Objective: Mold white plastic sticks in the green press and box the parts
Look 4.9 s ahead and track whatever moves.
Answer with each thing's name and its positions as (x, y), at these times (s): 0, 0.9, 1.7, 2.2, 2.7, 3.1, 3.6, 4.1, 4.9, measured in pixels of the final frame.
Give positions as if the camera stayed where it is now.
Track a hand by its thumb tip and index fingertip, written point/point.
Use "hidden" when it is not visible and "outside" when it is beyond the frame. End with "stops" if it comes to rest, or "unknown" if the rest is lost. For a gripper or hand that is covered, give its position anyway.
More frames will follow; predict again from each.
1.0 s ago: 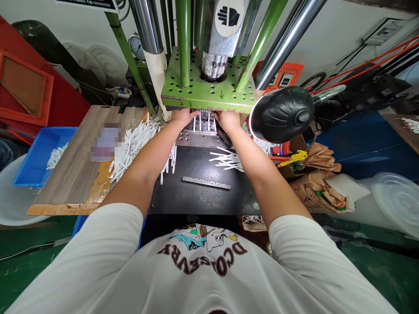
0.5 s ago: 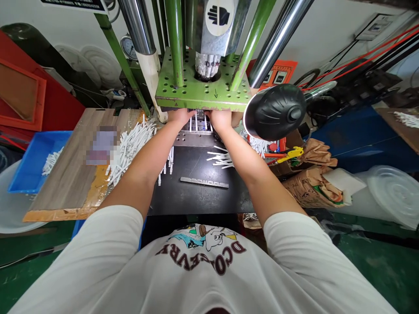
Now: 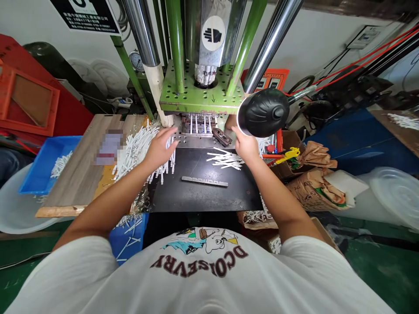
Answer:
slotted metal bar: (205, 181) (205, 181) (205, 181) (205, 181) (205, 181) (205, 181) (205, 181) (205, 186) (194, 188)
left hand: (176, 141)/(177, 130) (164, 208)/(159, 201) (164, 208)/(159, 200) (151, 226)/(148, 221) (164, 181)/(166, 174) (161, 192)/(165, 185) (200, 179)/(202, 179) (196, 186)/(202, 185) (168, 173)/(175, 168)
right hand: (242, 143)/(236, 133) (237, 206)/(247, 196) (237, 206)/(247, 197) (257, 211)/(266, 196) (176, 160)/(175, 157) (208, 170)/(206, 167) (214, 181)/(212, 180) (211, 185)/(208, 187) (188, 161)/(183, 161)

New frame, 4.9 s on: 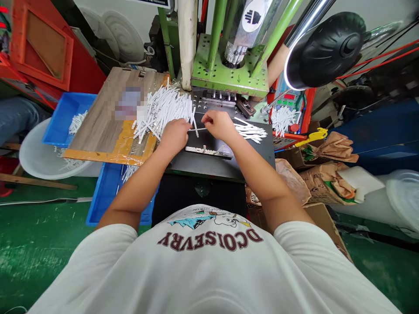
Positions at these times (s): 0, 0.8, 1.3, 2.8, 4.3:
large bunch of molded white sticks: (250, 131) (250, 131) (250, 131) (276, 153) hidden
left hand: (184, 135)/(191, 132) (186, 146)/(188, 143) (197, 148)/(199, 149) (197, 118)/(195, 113) (196, 111)/(199, 112)
right hand: (206, 126)/(201, 126) (218, 124)/(224, 127) (224, 152)/(222, 152) (269, 159)/(270, 157) (237, 65)/(240, 68)

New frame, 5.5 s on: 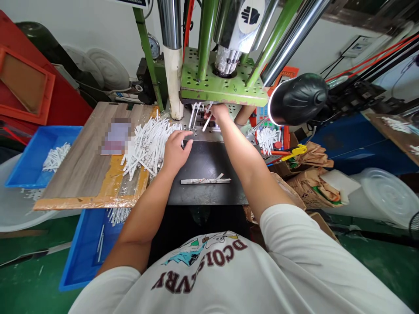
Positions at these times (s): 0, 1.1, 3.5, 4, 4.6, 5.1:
small bunch of molded white sticks: (202, 116) (236, 133) (229, 154) stops
left hand: (189, 139)/(191, 133) (232, 143)/(231, 148) (211, 163)/(211, 151) (211, 163)/(211, 150) (205, 145)/(209, 137) (207, 151)/(210, 147)
right hand: (200, 106)/(204, 109) (242, 122)/(241, 120) unknown

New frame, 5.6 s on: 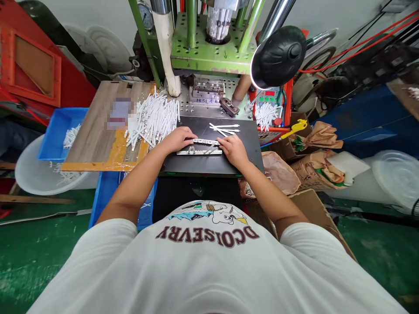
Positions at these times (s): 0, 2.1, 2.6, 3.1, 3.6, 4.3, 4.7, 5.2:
slotted metal bar: (200, 153) (207, 86) (208, 88) (207, 83) (207, 83) hidden hidden hidden
small bunch of molded white sticks: (200, 150) (207, 96) (209, 98) (208, 93) (208, 93) (208, 93) hidden hidden
left hand: (194, 143)/(198, 140) (200, 86)/(194, 88) (203, 88)/(200, 88) (199, 86)/(198, 80) (171, 173)/(165, 169) (172, 172)/(166, 167) (174, 171)/(167, 165) (185, 162)/(186, 160)

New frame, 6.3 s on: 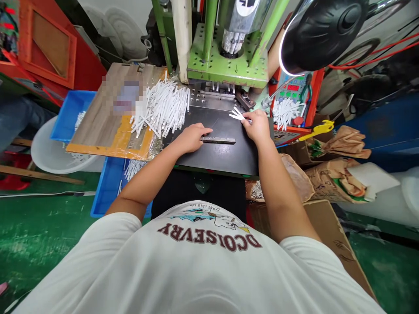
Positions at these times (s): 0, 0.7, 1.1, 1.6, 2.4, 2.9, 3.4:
slotted metal bar: (215, 140) (204, 140) (204, 140) (204, 140) (212, 142) (215, 139) (215, 139)
white plastic stick: hidden hidden hidden (184, 125) (212, 133) stops
left hand: (201, 142)/(212, 133) (145, 128)/(151, 123) (160, 137)/(161, 132) (186, 132)/(185, 131) (188, 139)/(196, 131) (151, 138)/(150, 130) (199, 137)/(201, 137)
right hand: (243, 121)/(241, 117) (168, 129)/(173, 134) (176, 132)/(179, 132) (220, 137)/(219, 134) (227, 153)/(224, 151) (170, 132)/(168, 127) (224, 167)/(219, 168)

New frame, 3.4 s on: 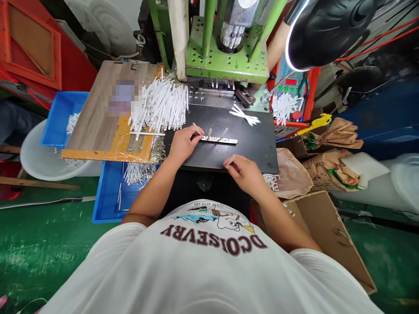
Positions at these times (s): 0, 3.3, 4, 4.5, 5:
small bunch of molded white sticks: hidden (209, 91) (243, 101) (242, 113) (244, 114)
left hand: (202, 136)/(203, 136) (210, 84)/(210, 82) (259, 107)/(247, 114) (235, 113)/(236, 105) (211, 70)/(215, 68)

